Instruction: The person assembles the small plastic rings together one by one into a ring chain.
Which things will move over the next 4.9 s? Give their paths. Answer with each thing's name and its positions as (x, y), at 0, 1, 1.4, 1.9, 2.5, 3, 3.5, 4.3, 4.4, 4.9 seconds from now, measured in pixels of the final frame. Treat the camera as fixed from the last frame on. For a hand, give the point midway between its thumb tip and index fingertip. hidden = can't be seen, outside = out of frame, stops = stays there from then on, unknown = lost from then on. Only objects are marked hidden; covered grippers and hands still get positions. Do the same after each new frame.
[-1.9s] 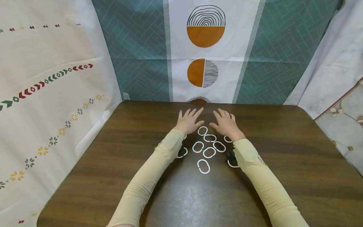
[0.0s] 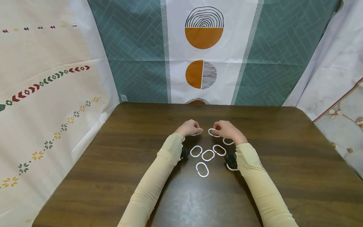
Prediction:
white plastic ring: (197, 132) (206, 115) (205, 115) (206, 116) (207, 117) (209, 123) (207, 127) (204, 127) stops
white plastic ring: (214, 132) (220, 117) (217, 116) (216, 116) (215, 115) (214, 116) (210, 118) (208, 120) stops
left hand: (199, 132) (203, 117) (202, 117) (202, 117) (204, 120) (205, 120) (204, 119) stops
right hand: (212, 133) (220, 115) (217, 114) (216, 113) (215, 113) (214, 116) (213, 120) (229, 139) stops

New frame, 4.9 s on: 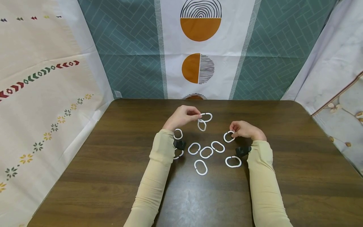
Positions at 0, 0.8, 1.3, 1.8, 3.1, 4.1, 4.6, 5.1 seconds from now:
white plastic ring: (229, 136) (225, 124) (217, 122) (213, 123) (209, 114) (204, 108) stops
left hand: (199, 117) (200, 118) (202, 119) (203, 120) (201, 117) (198, 110) stops
right hand: (230, 135) (224, 121) (215, 118) (211, 118) (210, 114) (212, 139) (216, 149) (216, 145)

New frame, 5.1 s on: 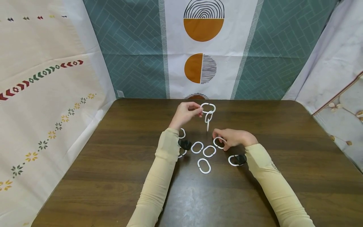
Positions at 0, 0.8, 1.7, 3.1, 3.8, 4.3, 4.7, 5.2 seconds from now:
white plastic ring: (208, 125) (207, 125) (208, 126) (206, 129) (202, 132) (205, 135) (205, 135) (202, 129)
white plastic ring: (209, 117) (209, 117) (208, 118) (209, 122) (204, 125) (202, 128) (204, 127) (202, 122)
white plastic ring: (208, 108) (208, 109) (207, 109) (210, 114) (205, 115) (203, 120) (204, 119) (204, 113)
white plastic ring: (220, 143) (223, 112) (215, 104) (213, 105) (208, 104) (207, 111) (208, 111) (206, 106)
right hand: (218, 144) (219, 113) (213, 104) (209, 105) (206, 104) (210, 107) (211, 107) (212, 105)

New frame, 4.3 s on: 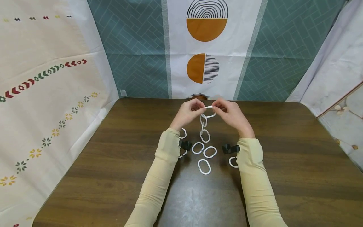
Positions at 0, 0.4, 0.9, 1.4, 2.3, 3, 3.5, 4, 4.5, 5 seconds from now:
white plastic ring: (205, 136) (206, 136) (203, 130) (200, 130) (200, 128) (203, 128) stops
white plastic ring: (202, 129) (205, 128) (203, 122) (201, 121) (201, 120) (203, 120) (205, 121) stops
white plastic ring: (204, 120) (205, 119) (205, 114) (202, 112) (202, 112) (204, 113) (205, 113) stops
white plastic ring: (208, 112) (209, 111) (208, 107) (204, 104) (203, 103) (203, 104) (204, 105) stops
white plastic ring: (198, 148) (198, 148) (198, 148) (198, 148) (198, 147) (202, 139) (209, 119) (211, 110) (213, 101) (212, 101)
left hand: (203, 109) (204, 109) (202, 108) (198, 106) (197, 106) (197, 106) (198, 107) stops
right hand: (211, 108) (212, 108) (213, 105) (205, 127) (199, 147) (202, 138) (205, 118) (210, 107) (213, 102) (212, 104)

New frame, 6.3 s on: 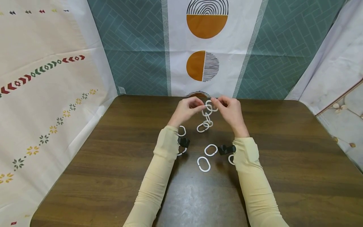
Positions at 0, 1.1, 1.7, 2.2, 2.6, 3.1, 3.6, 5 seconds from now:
white plastic ring: (208, 124) (203, 127) (207, 131) (207, 131) (207, 129) (206, 131) (205, 130) (205, 128)
white plastic ring: (211, 150) (211, 150) (211, 150) (211, 150) (211, 150) (211, 150) (215, 151) (211, 103)
right hand: (213, 103) (209, 102) (210, 104) (211, 102) (209, 139) (210, 151) (213, 148) (210, 105)

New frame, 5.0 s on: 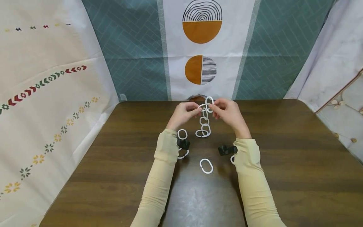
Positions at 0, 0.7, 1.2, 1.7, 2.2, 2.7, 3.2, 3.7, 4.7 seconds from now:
white plastic ring: (204, 122) (204, 121) (206, 125) (204, 128) (202, 132) stops
white plastic ring: (205, 113) (205, 114) (208, 119) (205, 122) stops
white plastic ring: (204, 107) (205, 108) (207, 113) (205, 115) stops
right hand: (209, 107) (210, 108) (209, 110) (208, 111) (206, 113) (213, 109) (220, 119) (230, 154) (235, 157)

